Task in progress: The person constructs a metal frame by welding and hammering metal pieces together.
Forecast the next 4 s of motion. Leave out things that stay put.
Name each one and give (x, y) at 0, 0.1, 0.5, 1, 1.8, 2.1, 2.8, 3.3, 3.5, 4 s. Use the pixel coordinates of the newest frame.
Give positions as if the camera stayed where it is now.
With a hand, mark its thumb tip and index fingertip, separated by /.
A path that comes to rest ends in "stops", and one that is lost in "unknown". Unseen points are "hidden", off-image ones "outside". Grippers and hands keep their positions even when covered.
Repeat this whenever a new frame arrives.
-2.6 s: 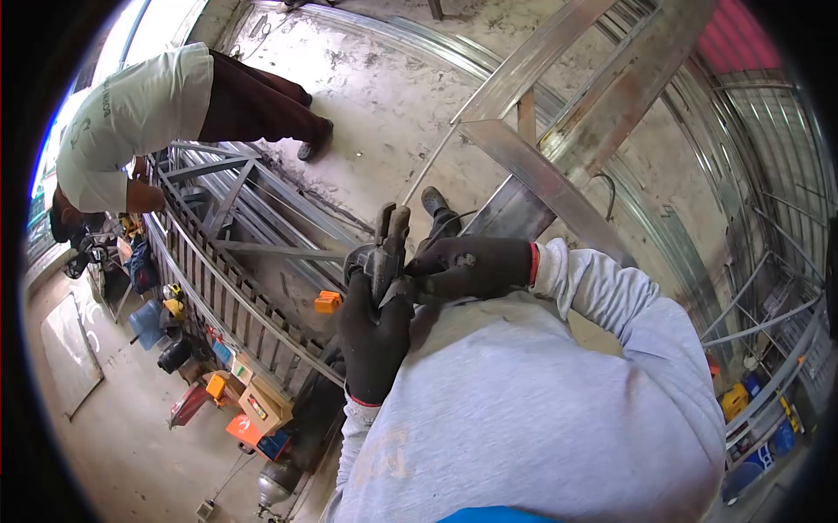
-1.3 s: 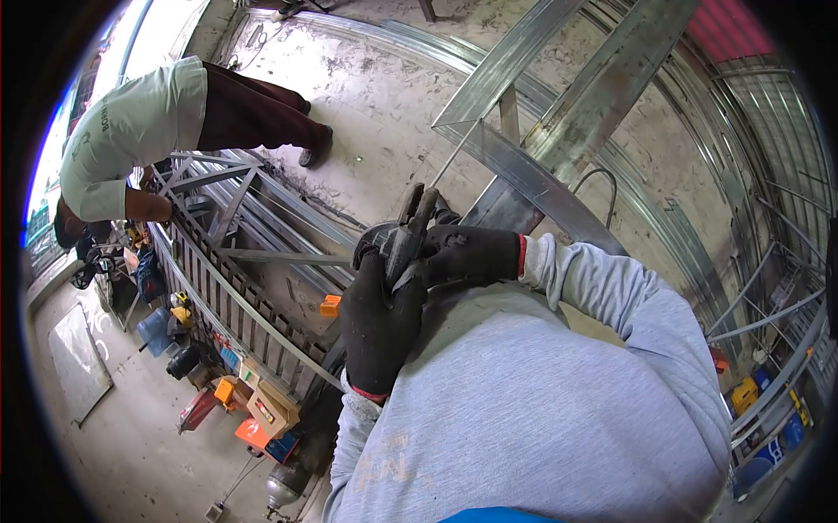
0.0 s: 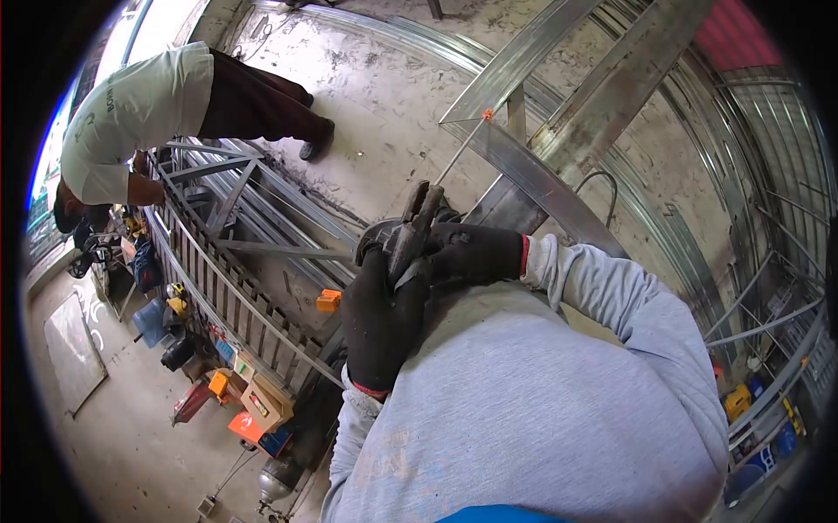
welding electrode holder with rod: (412, 233) (414, 233) (413, 232) (359, 244) (383, 249) (383, 249) (373, 252) (383, 249) stops
left hand: (418, 269)/(402, 272) (419, 268)/(403, 271) (423, 265)/(406, 271) (373, 270)/(355, 231) (389, 278)/(388, 287) (389, 280)/(387, 289) (382, 279)/(373, 251) (386, 279)/(386, 282) (388, 278)/(386, 286) (390, 282)/(389, 271)
right hand: (418, 278)/(394, 271) (417, 274)/(395, 269) (415, 271)/(407, 278) (419, 289)/(395, 292) (411, 286)/(394, 293) (414, 286)/(396, 293) (415, 283)/(398, 285) (421, 291)/(394, 296) (421, 292)/(394, 295) (415, 280)/(398, 288)

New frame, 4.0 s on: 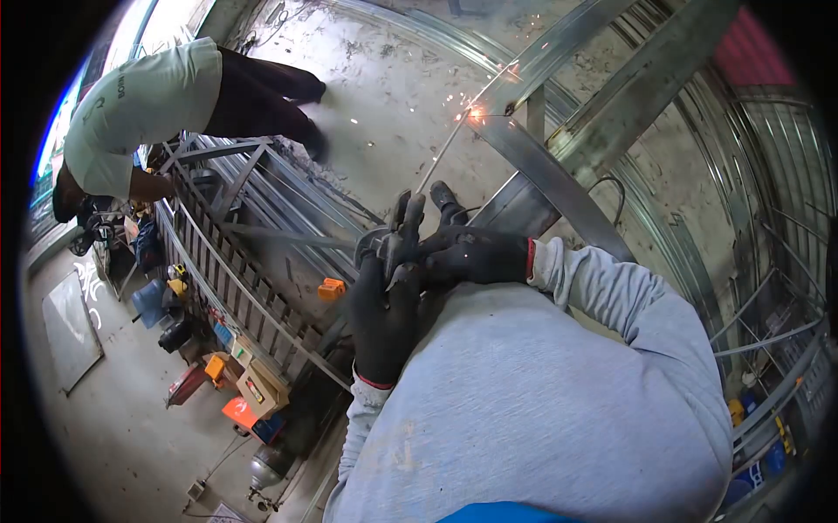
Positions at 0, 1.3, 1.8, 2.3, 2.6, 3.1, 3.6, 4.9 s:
welding electrode holder with rod: (402, 239) (347, 239) (252, 152) (249, 47) (189, 14) outside hidden (388, 29)
black welding cable: hidden hidden (366, 195) (338, 122) (325, 106) (339, 80) (358, 33) (389, 110)
left hand: (402, 272)/(401, 262) (360, 265)/(358, 239) (271, 182)/(283, 167) (247, 79)/(269, 58) (204, 52)/(216, 56) outside outside (352, 35)/(348, 23)
right hand: (426, 272)/(408, 279) (431, 272)/(410, 268) (411, 252)/(405, 233) (439, 199)/(445, 193) (439, 198)/(445, 197) (431, 183)/(440, 181) (521, 157)/(562, 159) (331, 33)/(353, 28)

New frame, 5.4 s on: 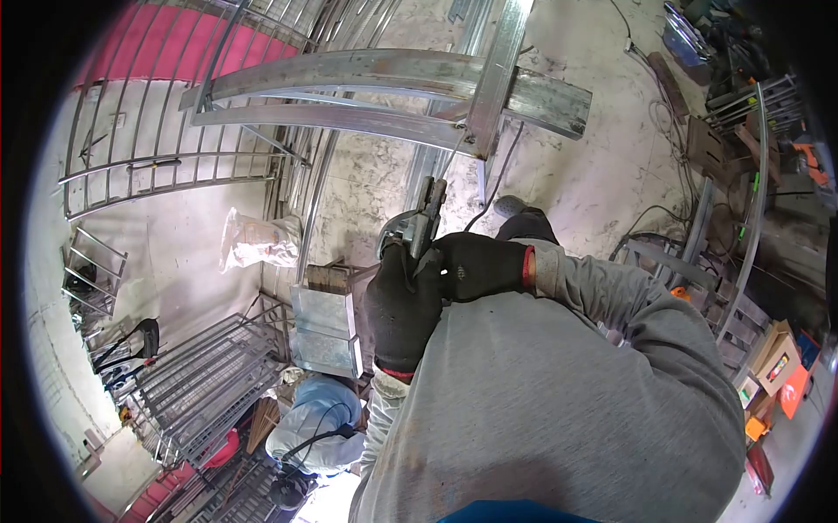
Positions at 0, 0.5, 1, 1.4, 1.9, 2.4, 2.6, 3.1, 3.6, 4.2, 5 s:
welding electrode holder with rod: (423, 228) (424, 225) (395, 229) (398, 261) (426, 255) (445, 254) (448, 253) (451, 254) (449, 252) (371, 268) (158, 413)
black welding cable: (492, 199) (497, 200) (488, 197) (461, 234) (490, 227) (510, 226) (512, 227) (514, 226) (513, 225) (491, 239) (366, 330)
left hand: (432, 256)/(420, 266) (431, 257)/(417, 263) (412, 259)/(403, 274) (412, 290)/(407, 302) (443, 287)/(434, 306) (462, 284)/(449, 301) (465, 284)/(452, 299) (469, 281)/(455, 298) (467, 282)/(452, 300) (400, 293)/(410, 289) (170, 424)/(168, 382)
right hand: (435, 288)/(428, 278) (435, 286)/(428, 277) (439, 285)/(423, 272) (574, 85)/(580, 74) (580, 91)/(577, 79) (580, 92)/(577, 80) (580, 92)/(576, 81) (581, 91)/(578, 79) (581, 91)/(577, 78) (572, 97)/(580, 81) (506, 223)/(512, 216)

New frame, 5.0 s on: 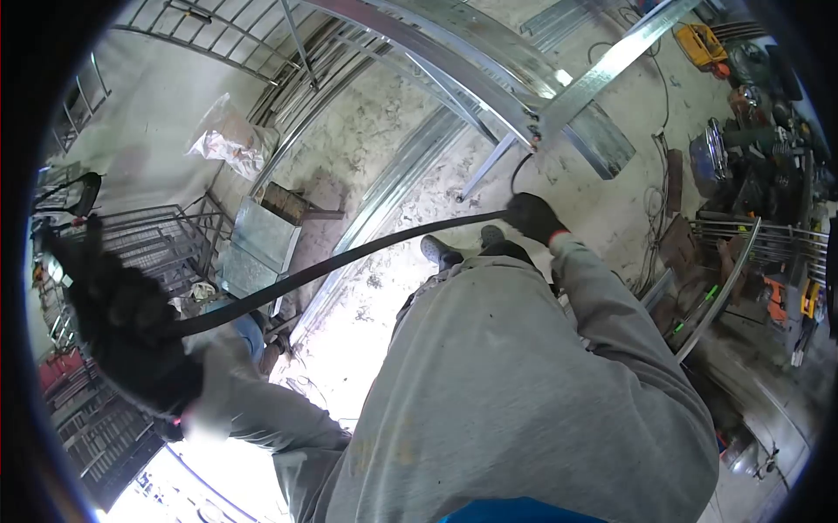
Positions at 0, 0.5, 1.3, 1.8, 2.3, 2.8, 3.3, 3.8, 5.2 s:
welding electrode holder with rod: (68, 259) hidden hidden (150, 34) (196, 17) (224, 4) stops
black welding cable: (354, 255) (244, 169) (144, 123) (182, 32) (200, 22) hidden hidden hidden hidden
left hand: (77, 281)/(98, 219) (56, 295)/(51, 271) unknown
right hand: (502, 219)/(509, 216) (500, 228)/(504, 230) (294, 93)/(296, 86) outside (224, 13)/(225, 11) (246, 25)/(233, 30) (250, 43)/(240, 41) (247, 38)/(235, 37) (241, 27)/(234, 30)

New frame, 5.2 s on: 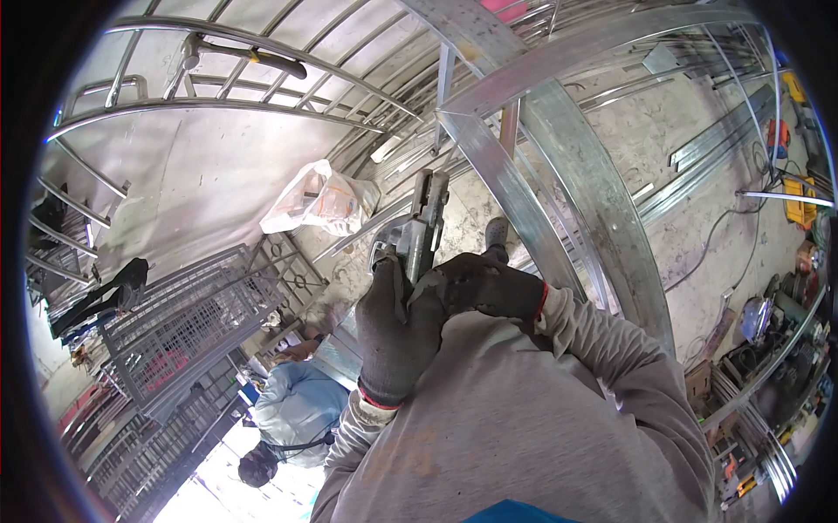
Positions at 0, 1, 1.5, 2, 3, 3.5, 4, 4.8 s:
welding electrode holder with rod: (422, 230) (419, 229) (425, 229) (426, 227) (427, 226) (429, 226) (359, 228) (426, 230)
left hand: (425, 282)/(421, 283) (422, 281)/(417, 284) (426, 279)/(420, 283) (423, 279)/(418, 278) (429, 278)/(419, 281) (427, 280)/(422, 276) (380, 265)/(391, 273) (428, 281)/(416, 275)
right hand: (453, 301)/(431, 287) (455, 304)/(431, 292) (453, 306)/(438, 302) (455, 295)/(433, 299) (453, 288)/(432, 294) (456, 293)/(435, 292) (442, 290)/(418, 291) (456, 273)/(427, 269)

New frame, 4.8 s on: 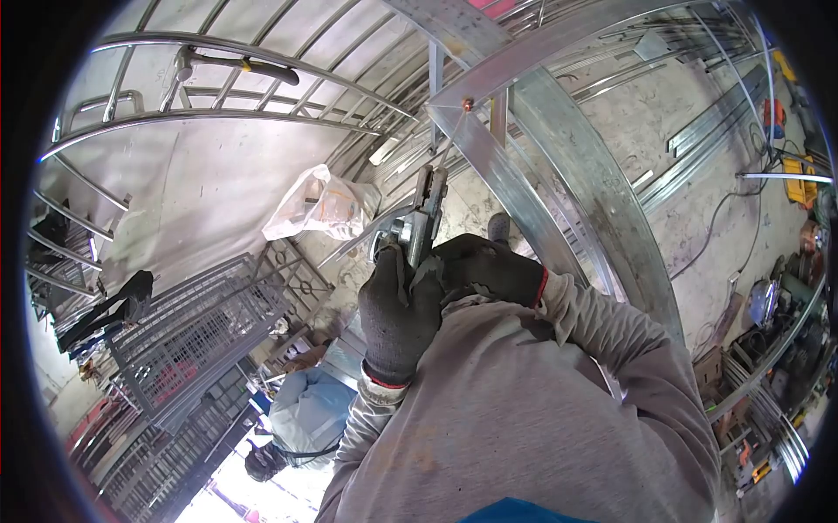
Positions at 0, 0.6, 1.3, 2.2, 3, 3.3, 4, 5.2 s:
welding electrode holder with rod: (422, 222) (411, 220) (401, 224) (395, 226) (398, 228) (402, 225) (392, 225) (399, 225)
left hand: (426, 273)/(414, 268) (418, 263)/(411, 269) (409, 268)/(407, 275) (411, 272)/(402, 269) (407, 268)/(406, 276) (411, 265)/(405, 271) stops
right hand: (454, 264)/(426, 263) (444, 278)/(428, 276) (436, 277)/(422, 284) (434, 271)/(417, 276) (436, 275)/(420, 283) (435, 271)/(421, 279) (436, 274)/(420, 279) (444, 264)/(424, 266)

